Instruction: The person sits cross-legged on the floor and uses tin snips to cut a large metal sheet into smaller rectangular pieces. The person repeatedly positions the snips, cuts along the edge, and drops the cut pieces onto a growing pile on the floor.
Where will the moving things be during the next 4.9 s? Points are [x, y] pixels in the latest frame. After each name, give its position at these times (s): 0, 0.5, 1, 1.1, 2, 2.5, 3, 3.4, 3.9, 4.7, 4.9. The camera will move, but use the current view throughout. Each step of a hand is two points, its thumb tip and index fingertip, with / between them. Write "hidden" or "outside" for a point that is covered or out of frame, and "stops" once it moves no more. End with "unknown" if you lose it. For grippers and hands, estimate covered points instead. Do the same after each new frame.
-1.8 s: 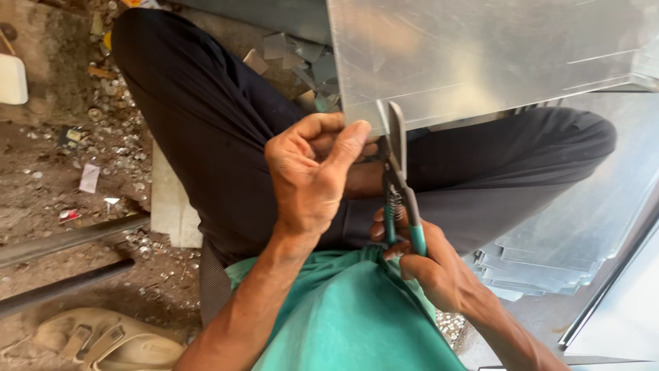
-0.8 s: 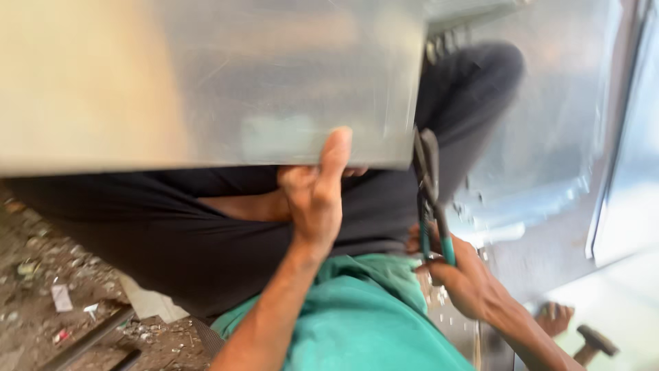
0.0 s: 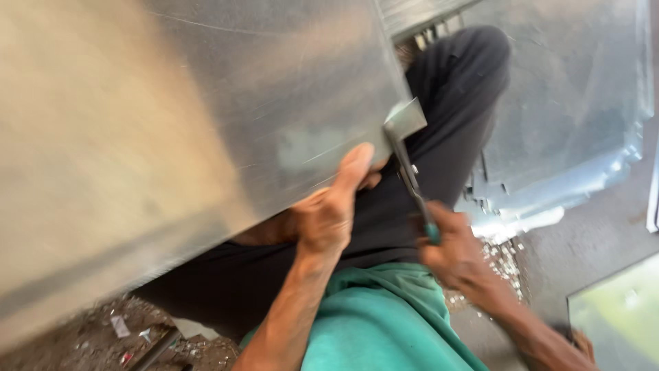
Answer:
tin snips with teal handles: [411, 183] [386, 195] [350, 177] [358, 188] [393, 175] [398, 170] [305, 239] [309, 218] [327, 213] [391, 177] [388, 171]
large metal sheet: [196, 124] [137, 72] [445, 63] [519, 58] [562, 94] stops
large metal sheet: hidden hidden outside outside outside [113, 81] [231, 78] [227, 96] [221, 95] [197, 141] [192, 137]
left hand: [356, 148]/[353, 140] [301, 168]/[284, 163] [456, 186]/[448, 185] [505, 137]/[482, 138] [40, 69]/outside [56, 258]/[87, 256] [206, 235]/[215, 227] [204, 241]/[212, 232] [113, 169]/[169, 185] [344, 146]/[346, 130] [340, 146]/[344, 133]
right hand: [423, 231]/[416, 223] [421, 236]/[413, 233] [396, 254]/[388, 236] [393, 254]/[388, 248] [407, 231]/[394, 226] [412, 241]/[392, 230] [351, 320]/[314, 279] [355, 290]/[327, 267] [373, 272]/[353, 263] [408, 258]/[382, 229] [388, 241]/[379, 236]

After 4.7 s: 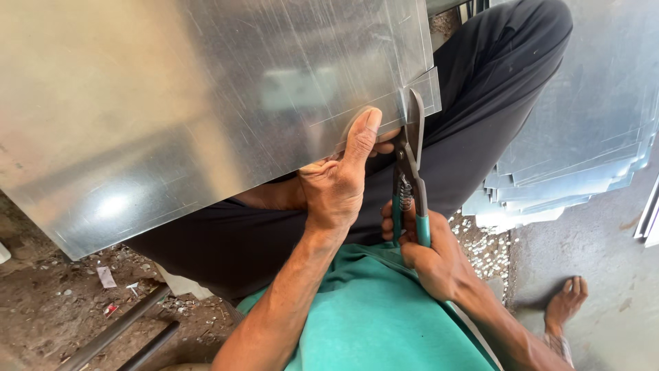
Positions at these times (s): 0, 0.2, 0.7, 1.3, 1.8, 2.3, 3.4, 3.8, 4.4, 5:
tin snips with teal handles: [409, 168] [407, 162] [428, 183] [366, 186] [369, 202] [356, 185] [431, 177] [450, 167] [433, 186] [366, 194]
large metal sheet: [216, 98] [212, 93] [161, 109] [324, 35] [328, 38] [337, 59] [242, 78] [234, 50] [174, 82] [380, 34]
left hand: [373, 126]/[375, 110] [370, 125]/[374, 112] [296, 142]/[304, 132] [251, 182]/[257, 173] [254, 183]/[265, 177] [255, 177]/[264, 174] [406, 132]/[408, 125] [392, 108]/[391, 95] outside/[30, 162] [278, 176]/[289, 168]
right hand: [415, 253]/[391, 221] [396, 233]/[387, 226] [416, 236]/[407, 232] [404, 273]/[372, 243] [398, 290]/[358, 244] [388, 258]/[369, 247] [425, 264]/[403, 228] [471, 224]/[471, 220] [442, 238]/[433, 227] [402, 286]/[359, 239]

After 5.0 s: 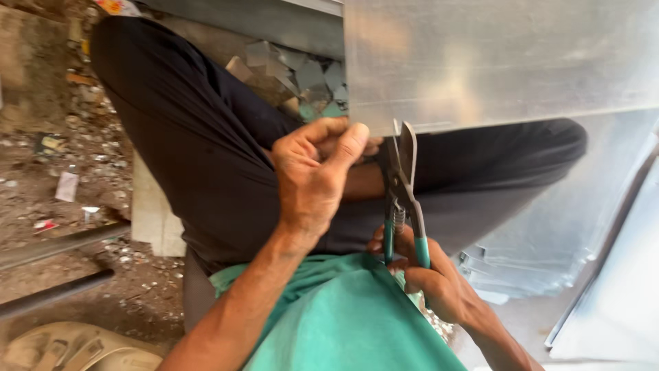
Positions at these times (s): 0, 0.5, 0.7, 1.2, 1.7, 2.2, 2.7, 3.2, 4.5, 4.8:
tin snips with teal handles: [403, 194] [404, 180] [398, 186] [466, 216] [449, 191] [459, 184] [437, 212] [394, 185] [453, 202] [455, 196]
large metal sheet: [494, 57] [485, 69] [476, 73] [323, 55] [347, 69] [326, 57] [303, 49] [472, 80] [352, 74] [363, 75]
left hand: [355, 141]/[362, 139] [361, 143]/[365, 140] [368, 75]/[362, 102] [415, 124]/[409, 150] [456, 140]/[453, 129] [450, 122]/[437, 123] [124, 30]/[162, 25] [351, 128]/[356, 123] [464, 148]/[461, 137] [467, 150]/[466, 141]
right hand: [413, 286]/[379, 234] [415, 257]/[396, 240] [408, 256]/[399, 252] [453, 286]/[430, 242] [434, 267]/[417, 228] [471, 244]/[466, 241] [438, 260]/[428, 256] [408, 271]/[375, 225] [437, 272]/[417, 231] [428, 260]/[418, 243]

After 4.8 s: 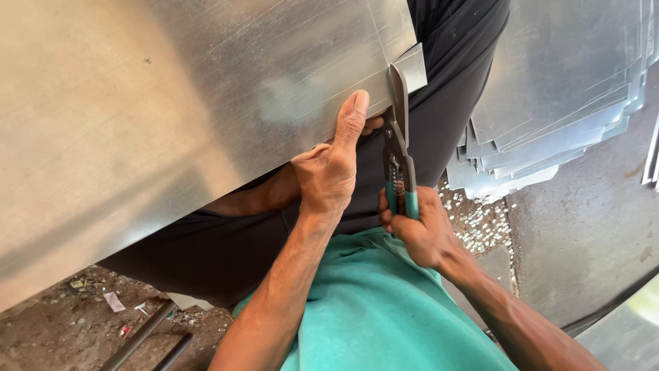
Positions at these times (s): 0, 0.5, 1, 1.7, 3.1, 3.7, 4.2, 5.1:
tin snips with teal handles: [398, 147] [434, 163] [418, 204] [392, 177] [303, 188] [398, 159] [372, 152] [362, 161]
large metal sheet: [206, 103] [128, 73] [446, 2] [541, 54] stops
large metal sheet: hidden hidden outside outside [172, 100] [110, 137] [156, 133] [35, 211]
left hand: [359, 112]/[358, 100] [352, 126]/[339, 114] [456, 146]/[451, 145] [32, 3]/outside [185, 207]/[193, 199] [264, 139]/[273, 145] [322, 128]/[320, 113] [22, 279]/[3, 257]
right hand: [398, 228]/[382, 215] [431, 213]/[411, 190] [411, 215]/[409, 214] [418, 222]/[418, 204] [341, 254]/[325, 244] [413, 249]/[380, 206] [391, 234]/[366, 207] [396, 214]/[390, 216]

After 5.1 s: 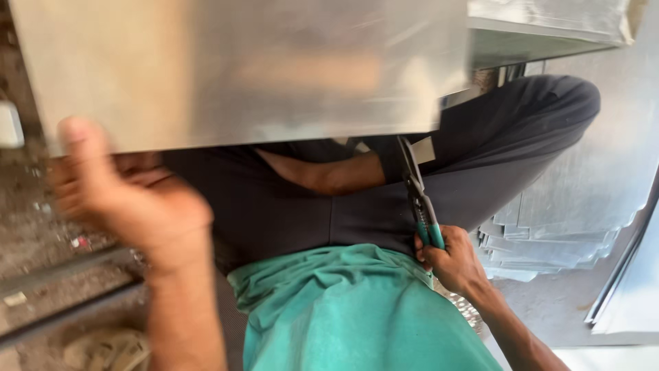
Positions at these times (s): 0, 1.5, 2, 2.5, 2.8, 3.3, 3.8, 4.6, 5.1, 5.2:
tin snips with teal handles: [417, 192] [461, 203] [460, 190] [469, 197] [426, 196] [392, 186] [372, 177] [462, 195] [441, 178] [441, 180]
large metal sheet: [247, 67] [303, 56] [337, 85] [294, 70] [300, 63] [440, 43] [433, 66] [280, 50] [318, 60] [319, 62]
left hand: [141, 126]/[133, 99] [416, 126]/[413, 135] [461, 144]/[460, 136] [462, 137]/[453, 133] [245, 97]/[254, 81] [316, 122]/[322, 120] [323, 141]/[321, 132] [386, 120]/[392, 123] [442, 125]/[439, 119] [444, 124]/[441, 117]
right hand: [429, 250]/[421, 250] [449, 280]/[431, 237] [446, 262]/[430, 233] [472, 244]/[468, 239] [448, 254]/[443, 257] [417, 269]/[389, 245] [392, 263]/[363, 227] [453, 266]/[428, 228] [427, 252]/[411, 212] [430, 252]/[414, 218]

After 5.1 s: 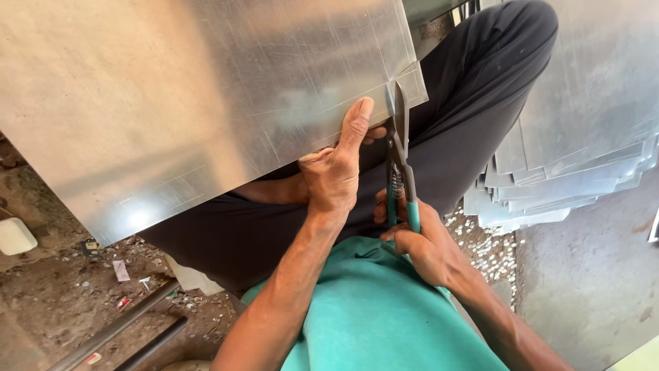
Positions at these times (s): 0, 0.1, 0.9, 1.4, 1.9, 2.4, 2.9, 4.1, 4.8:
tin snips with teal handles: [399, 158] [401, 159] [389, 161] [358, 192] [342, 181] [355, 178] [432, 180] [441, 214] [419, 198]
large metal sheet: [211, 93] [211, 95] [151, 114] [239, 105] [252, 115] [242, 129] [203, 93] [268, 46] [643, 22]
left hand: [365, 113]/[364, 103] [365, 112]/[364, 102] [193, 162]/[206, 150] [241, 180]/[250, 175] [257, 174]/[265, 170] [177, 114]/[224, 162] [371, 120]/[374, 113] [425, 169]/[411, 147] [455, 125]/[455, 97]
right hand: [403, 244]/[380, 202] [408, 242]/[386, 207] [422, 221]/[416, 224] [402, 276]/[362, 242] [387, 261]/[352, 227] [395, 243]/[385, 240] [427, 263]/[401, 220] [429, 236]/[424, 227] [418, 234]/[413, 228]

